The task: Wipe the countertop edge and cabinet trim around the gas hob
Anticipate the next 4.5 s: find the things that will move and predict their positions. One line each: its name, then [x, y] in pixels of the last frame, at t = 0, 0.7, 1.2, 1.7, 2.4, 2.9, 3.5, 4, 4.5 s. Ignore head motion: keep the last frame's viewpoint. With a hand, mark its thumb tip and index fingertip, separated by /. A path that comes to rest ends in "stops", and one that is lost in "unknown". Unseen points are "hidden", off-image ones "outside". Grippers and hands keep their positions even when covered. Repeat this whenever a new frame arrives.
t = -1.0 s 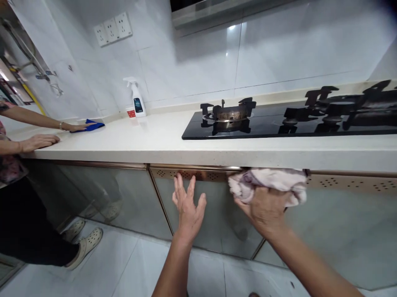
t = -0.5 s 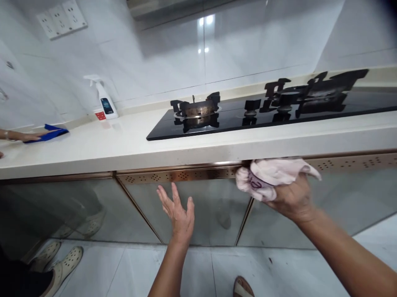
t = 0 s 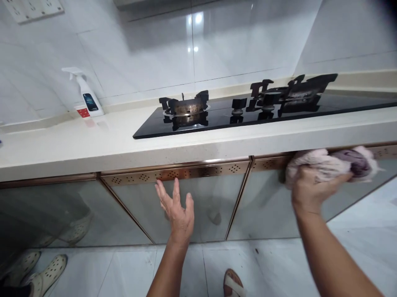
pale pink cleaning cloth: [330, 165] [229, 183] [205, 204] [242, 180] [242, 179] [202, 210] [206, 190] [186, 217] [155, 181]
left hand: [186, 195]/[177, 179] [181, 197]/[175, 182] [180, 197]/[174, 183] [179, 199]/[174, 185] [178, 200]/[173, 185] [177, 200]/[172, 185] [177, 203]/[172, 190] [183, 206]/[186, 198] [168, 189]/[156, 182]
right hand: [302, 167]/[342, 161] [214, 191]/[226, 183] [193, 212]/[193, 202] [221, 189]/[243, 179] [226, 186]/[248, 177] [196, 218]/[193, 210] [194, 199]/[206, 189] [189, 212]/[189, 196] [219, 183]/[221, 165]

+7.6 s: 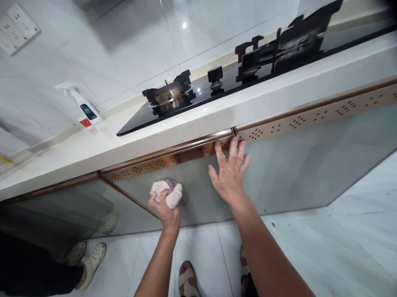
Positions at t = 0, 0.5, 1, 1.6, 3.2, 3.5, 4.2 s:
pale pink cleaning cloth: [166, 191] [169, 195] [149, 179] [180, 189] [123, 192] hidden hidden
left hand: [172, 198]/[168, 192] [175, 201]/[172, 195] [165, 182]/[154, 175] [185, 196]/[184, 188] [136, 195]/[125, 189] unknown

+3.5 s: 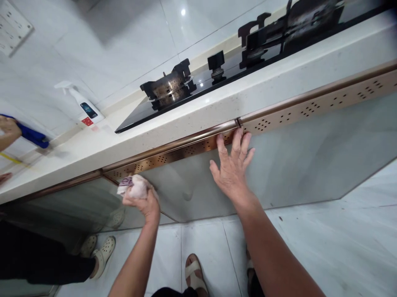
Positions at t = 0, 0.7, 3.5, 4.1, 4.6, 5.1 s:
pale pink cleaning cloth: hidden hidden hidden [224, 162] [197, 165] [166, 168]

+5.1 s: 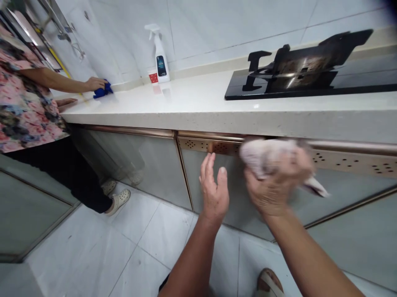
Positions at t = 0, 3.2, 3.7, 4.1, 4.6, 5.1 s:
pale pink cleaning cloth: [276, 159] outside [243, 114] [391, 107] outside outside
left hand: [222, 171]/[216, 155] [253, 177]/[254, 155] [234, 154]/[236, 138] [294, 115]/[287, 102] [284, 116]/[279, 102] [280, 111]/[271, 100]
right hand: [245, 169]/[266, 149] [345, 149]/[376, 92] [240, 122]/[244, 84] outside outside outside

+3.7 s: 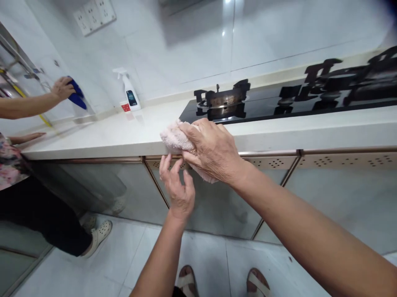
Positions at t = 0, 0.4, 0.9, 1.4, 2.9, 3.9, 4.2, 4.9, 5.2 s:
pale pink cleaning cloth: [183, 144] [253, 135] [263, 139] [269, 132] [240, 136] [201, 144] [152, 148] [274, 137] [213, 141]
left hand: [185, 173]/[183, 161] [213, 142]/[210, 133] [211, 141]/[208, 132] [208, 139]/[203, 131] [240, 143]/[233, 118] [205, 157]/[204, 127] [154, 161]/[150, 131] [277, 152]/[286, 116] [212, 162]/[216, 127]
right hand: [183, 150]/[179, 126] [252, 133]/[254, 115] [252, 121]/[258, 124] [267, 108]/[269, 112] [248, 111]/[250, 110] [269, 118]/[260, 114] [270, 121]/[257, 115] [286, 114]/[266, 119] [265, 130]/[264, 119]

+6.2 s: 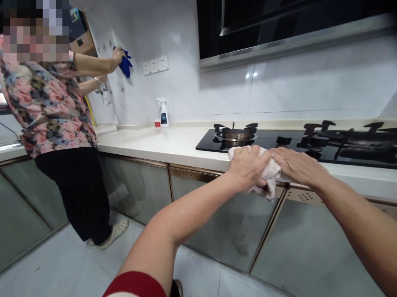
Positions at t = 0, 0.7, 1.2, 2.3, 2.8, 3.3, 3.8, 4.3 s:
pale pink cleaning cloth: [264, 169] [183, 161] [219, 165] [244, 170] [215, 156] [290, 170] [205, 156] [207, 154]
left hand: [262, 179]/[266, 156] [184, 169]/[187, 148] [220, 176]/[222, 153] [218, 162]/[215, 149] [202, 155]/[198, 154] [199, 154]/[199, 156] [202, 156]/[197, 143] [200, 156]/[197, 145]
right hand: [271, 156]/[265, 157] [263, 158]/[264, 155] [263, 156]/[264, 155] [237, 165]/[242, 146] [209, 139]/[210, 139] [272, 152]/[264, 144] [196, 145]/[195, 141] [205, 148]/[200, 140]

